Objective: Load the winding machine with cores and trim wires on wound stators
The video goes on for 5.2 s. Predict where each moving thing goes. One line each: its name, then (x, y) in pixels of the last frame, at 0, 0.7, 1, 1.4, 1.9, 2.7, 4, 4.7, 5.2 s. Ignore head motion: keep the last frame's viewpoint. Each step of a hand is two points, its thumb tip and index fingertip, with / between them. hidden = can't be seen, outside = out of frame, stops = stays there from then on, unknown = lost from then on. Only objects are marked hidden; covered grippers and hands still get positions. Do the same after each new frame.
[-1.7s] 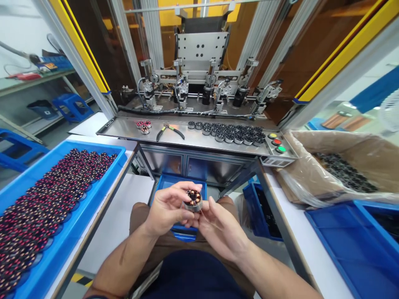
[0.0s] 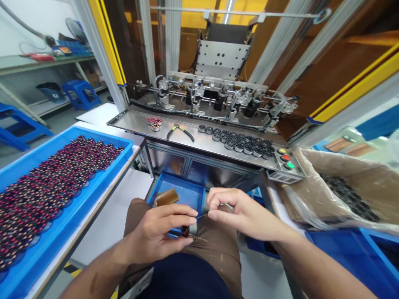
wound stator with metal ring: (190, 228) (147, 202) (157, 198) (177, 196) (180, 201) (182, 206) (185, 209) stops
green and black cutting pliers: (179, 130) (177, 122) (211, 220) (204, 246) (197, 231) (200, 231) (204, 222) (205, 237) (203, 236)
left hand: (188, 237)/(198, 221) (149, 209)/(146, 194) (160, 203)/(158, 189) (181, 203)/(177, 188) (184, 208)/(182, 191) (182, 207)/(183, 200) (184, 219)/(182, 196) (179, 216)/(181, 208) (177, 220)/(179, 213)
right hand: (205, 212)/(216, 221) (185, 118)/(186, 120) (219, 212)/(214, 210) (203, 275)/(197, 232) (199, 239)/(188, 210) (204, 241)/(192, 210) (204, 233)/(194, 204) (216, 272)/(197, 226) (209, 269)/(192, 223)

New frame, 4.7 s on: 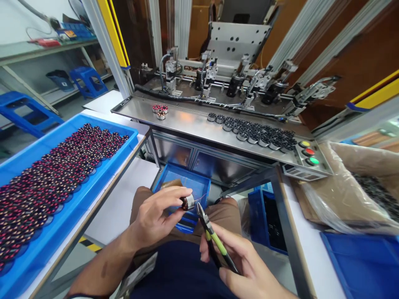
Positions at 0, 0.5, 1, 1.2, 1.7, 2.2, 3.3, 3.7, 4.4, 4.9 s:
wound stator with metal ring: (188, 202) (188, 205) (187, 205) (187, 202) (155, 203) (90, 168) hidden hidden hidden hidden
green and black cutting pliers: (211, 235) (211, 235) (211, 233) (214, 219) (193, 120) (187, 119) (186, 119) (185, 117) (188, 118) (188, 118)
wound stator with metal ring: (161, 114) (161, 114) (161, 114) (161, 114) (161, 114) (161, 114) (159, 114) (144, 118) (170, 175) (180, 191)
left hand: (183, 210)/(186, 202) (181, 213)/(183, 208) (181, 210)/(185, 204) (180, 208)/(185, 198) (156, 210)/(154, 193) (95, 172)/(95, 165) (165, 110)/(161, 107) (151, 113)/(146, 107) (172, 181)/(157, 162) (181, 200)/(166, 172)
right hand: (221, 269)/(202, 221) (214, 266)/(197, 218) (213, 256)/(194, 223) (209, 237)/(198, 208) (192, 131)/(190, 120) (182, 122)/(186, 122) (192, 107)/(189, 106) (187, 104)/(189, 103) (177, 182)/(186, 189) (193, 225)/(185, 213)

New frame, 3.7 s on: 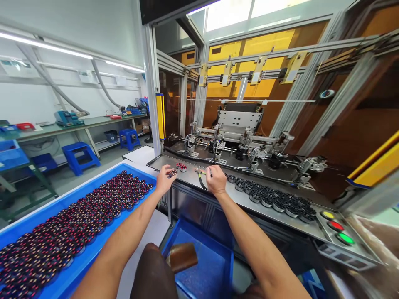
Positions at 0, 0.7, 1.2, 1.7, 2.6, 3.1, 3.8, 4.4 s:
wound stator with metal ring: (171, 174) (195, 225) (200, 243) (203, 243) (214, 264) (211, 259) (209, 264) (204, 260)
left hand: (176, 171)/(173, 166) (194, 233)/(187, 214) (201, 253)/(193, 222) (206, 261)/(198, 220) (215, 285)/(209, 237) (215, 279)/(216, 248) (215, 271)/(213, 251) (211, 270)/(208, 247)
right hand: (204, 166)/(206, 166) (202, 229)/(206, 241) (212, 280)/(204, 272) (223, 276)/(214, 276) (224, 287)/(233, 280) (225, 266)/(231, 285) (221, 258)/(222, 275) (219, 258)/(217, 256)

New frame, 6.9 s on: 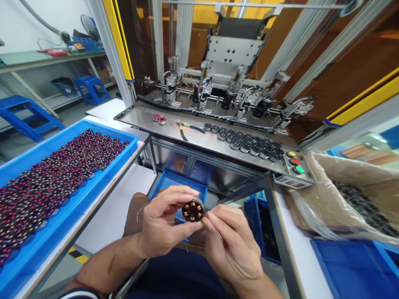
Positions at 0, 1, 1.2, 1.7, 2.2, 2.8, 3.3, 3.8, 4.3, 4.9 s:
wound stator with metal ring: (193, 211) (195, 201) (196, 203) (199, 212) (197, 209) (196, 208) (199, 219) (202, 217) (197, 215) (194, 212)
left hand: (203, 225)/(193, 198) (188, 210)/(195, 196) (184, 212)/(185, 198) (194, 211)/(199, 210) (200, 222)/(190, 198) (195, 219)/(190, 198) (192, 210)/(204, 212) (200, 223)/(203, 208) (180, 185)/(201, 197) (184, 182)/(206, 207)
right hand: (205, 216)/(201, 216) (209, 202)/(206, 209) (210, 200)/(206, 209) (211, 213)/(206, 216) (209, 201)/(207, 216) (204, 198)/(202, 214) (213, 217)/(208, 220) (213, 222)/(211, 219) (210, 206)/(204, 214) (208, 197)/(203, 209)

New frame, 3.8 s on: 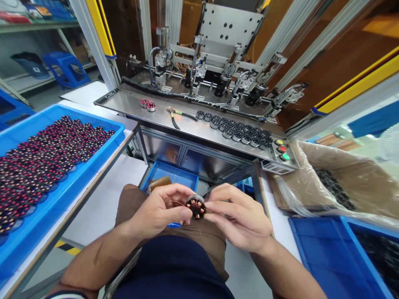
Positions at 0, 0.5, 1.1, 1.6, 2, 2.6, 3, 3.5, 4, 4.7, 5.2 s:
wound stator with metal ring: (196, 207) (190, 206) (188, 203) (194, 198) (195, 192) (191, 185) (203, 191) (197, 198) (193, 193) (192, 198) (174, 205)
left hand: (194, 214)/(197, 197) (171, 176)/(194, 187) (176, 172)/(199, 196) (161, 165)/(185, 170) (193, 201)/(194, 181) (189, 197)/(184, 180) (182, 183)/(181, 163) (202, 207)/(200, 184) (194, 204)/(197, 180) (190, 206)/(196, 177) (173, 212)/(182, 196)
right hand: (207, 211)/(205, 209) (204, 196)/(199, 204) (203, 187)/(197, 199) (206, 188)/(205, 199) (210, 183)/(209, 192) (199, 197)/(195, 208) (207, 201)/(195, 187) (201, 203)/(206, 190) (202, 197)/(203, 209) (215, 215)/(220, 192) (192, 169)/(196, 182)

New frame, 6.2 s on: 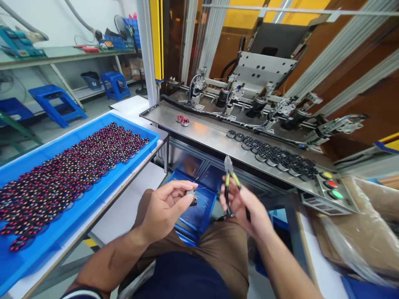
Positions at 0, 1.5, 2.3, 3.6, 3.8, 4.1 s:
green and black cutting pliers: (232, 181) (225, 240) (224, 240) (237, 247) (235, 247) (232, 244)
wound stator with metal ring: (191, 198) (210, 204) stops
left hand: (192, 194)/(194, 190) (212, 213)/(214, 195) (205, 211)/(212, 203) (203, 215)/(217, 203) (204, 214)/(214, 197) (204, 214)/(214, 196)
right hand: (240, 185)/(221, 176) (224, 247)/(219, 218) (225, 248)/(217, 217) (245, 282)/(235, 230) (244, 283)/(234, 231) (239, 279)/(227, 228)

